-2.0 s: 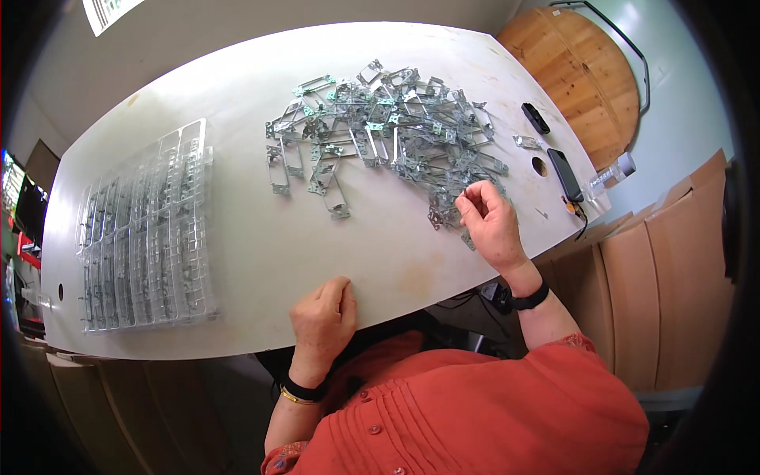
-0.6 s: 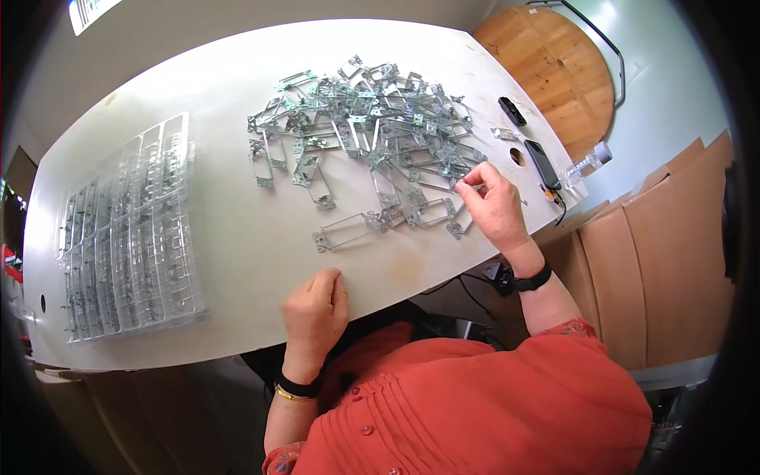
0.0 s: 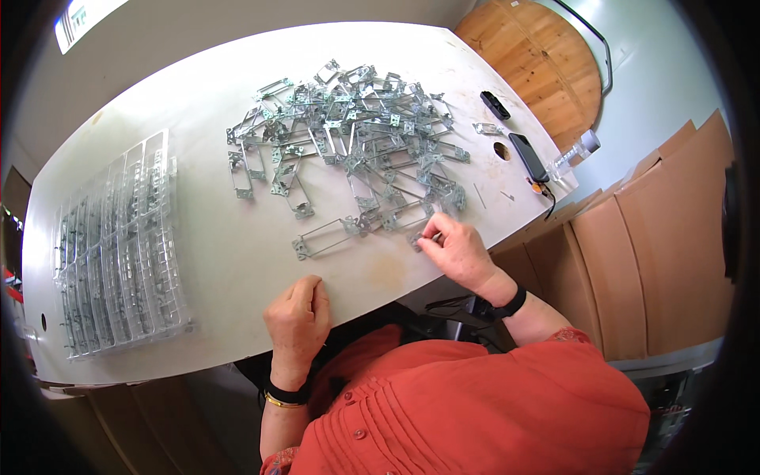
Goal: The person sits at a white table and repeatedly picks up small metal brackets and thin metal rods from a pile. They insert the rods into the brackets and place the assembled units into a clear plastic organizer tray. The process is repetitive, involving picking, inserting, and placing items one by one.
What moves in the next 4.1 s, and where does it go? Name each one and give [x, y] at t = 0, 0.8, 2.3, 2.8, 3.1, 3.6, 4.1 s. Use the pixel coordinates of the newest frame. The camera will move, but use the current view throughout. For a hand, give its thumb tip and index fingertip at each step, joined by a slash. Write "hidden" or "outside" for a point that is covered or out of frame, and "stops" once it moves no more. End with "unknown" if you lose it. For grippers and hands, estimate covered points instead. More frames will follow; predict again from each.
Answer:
rectangular metal bracket: hidden [433, 216] [354, 296] [368, 292] [367, 291] [342, 285] [344, 288]
left hand: [318, 286]/[319, 283] [316, 286]/[318, 283] [322, 298]/[332, 275] [343, 307]/[336, 279] [350, 312]/[341, 284] [336, 310]/[316, 283] [345, 325]/[337, 298]
right hand: [421, 243]/[429, 237] [439, 222]/[450, 220] [370, 309]/[370, 302] [407, 258]/[408, 252] [412, 228]/[417, 223] [384, 268]/[382, 262] [368, 271]/[366, 264]

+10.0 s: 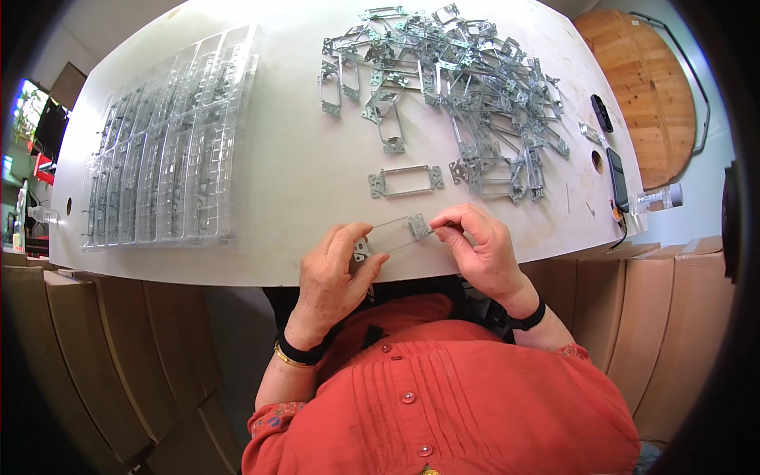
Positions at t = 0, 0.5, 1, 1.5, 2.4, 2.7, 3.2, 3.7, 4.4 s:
rectangular metal bracket: [391, 236] [390, 235] [389, 235] [388, 234] [399, 236] [400, 235] [387, 230] [375, 232] [371, 228]
left hand: [379, 255]/[368, 227] [378, 253]/[368, 227] [378, 254]/[368, 227] [379, 252]/[369, 226] [394, 250]/[381, 224] [392, 249]/[384, 221] [375, 239]/[362, 199] [356, 220]/[338, 189] [354, 220]/[347, 211]
right hand: [440, 230]/[438, 221] [436, 232]/[434, 223] [431, 232]/[433, 224] [431, 230]/[434, 226] [441, 229]/[454, 227] [428, 226]/[440, 225] [415, 234]/[423, 232] [402, 245]/[409, 242] [387, 255]/[389, 248]

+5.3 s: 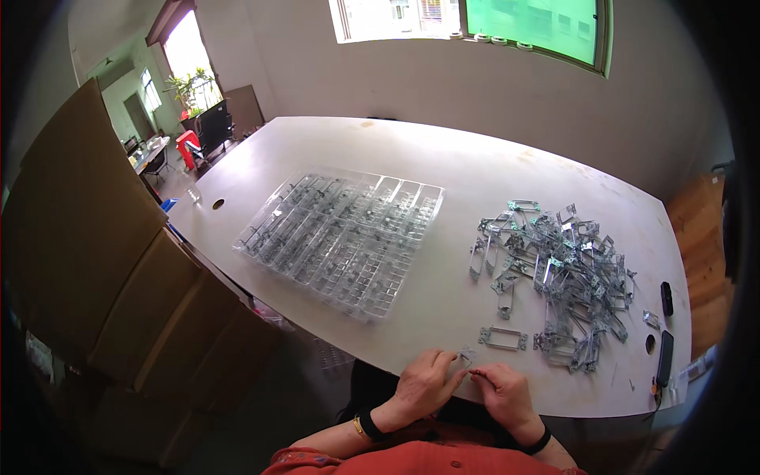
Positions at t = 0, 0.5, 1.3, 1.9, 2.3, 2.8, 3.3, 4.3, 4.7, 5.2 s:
right hand: [475, 378]/[475, 372] [494, 373]/[489, 365] [491, 368]/[495, 361] [490, 368]/[492, 360] [490, 368]/[491, 361] [493, 368]/[491, 360] [493, 366]/[496, 359] [488, 360]/[488, 351] stops

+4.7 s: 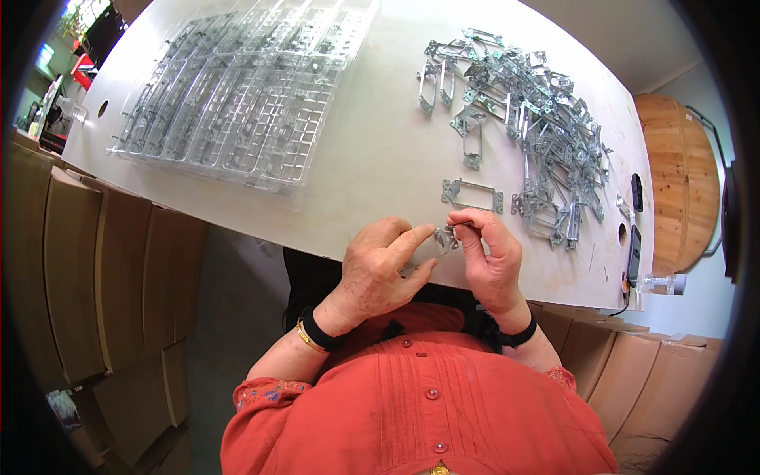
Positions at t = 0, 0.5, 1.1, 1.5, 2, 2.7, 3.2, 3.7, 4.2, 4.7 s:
rectangular metal bracket: [429, 251] [428, 250] [432, 251] [458, 234] [400, 210] [405, 214] [289, 200] [156, 122] [174, 121] [180, 123]
left hand: [427, 261]/[431, 227] [427, 262]/[432, 227] [431, 260]/[433, 227] [449, 245]/[452, 210] [393, 238]/[380, 201] [384, 228]/[385, 219] [276, 192]/[281, 177] [153, 108]/[157, 105] [167, 106]/[173, 102] [175, 109]/[179, 107]
right hand: [457, 228]/[457, 216] [457, 228]/[458, 216] [460, 234]/[460, 230] [471, 255]/[476, 249] [483, 250]/[485, 243] [510, 260]/[510, 258] [513, 248]/[514, 247] stops

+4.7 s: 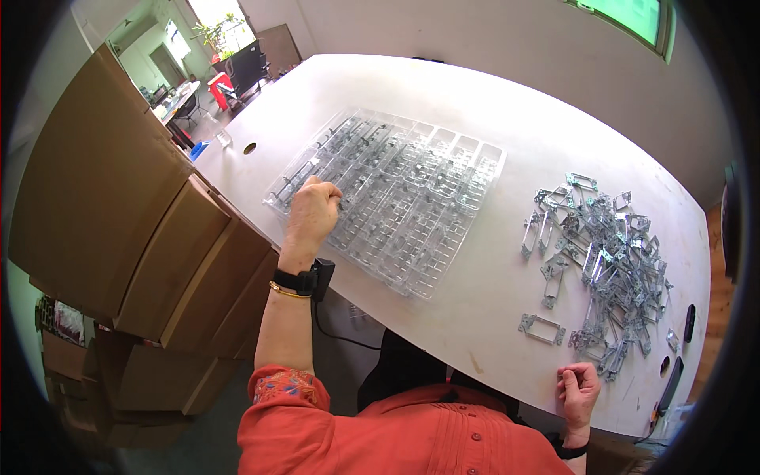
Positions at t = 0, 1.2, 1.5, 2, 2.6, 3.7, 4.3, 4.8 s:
rectangular metal bracket: [541, 329] [541, 329] [541, 329] [541, 329] [541, 329] [541, 329] [543, 329] [522, 344]
left hand: [334, 195]/[337, 194] [443, 304]/[450, 297] [492, 354]/[499, 339] [488, 345]/[495, 311] [495, 346]/[495, 302] [491, 355]/[493, 309] [516, 359]/[532, 319] [492, 363]/[510, 333]
right hand: [567, 371]/[568, 371] [556, 375]/[559, 372] [558, 374]/[562, 371] [555, 366]/[559, 364] [559, 356]/[559, 356] [553, 368]/[555, 368] [553, 373]/[557, 374] [556, 373]/[559, 372]

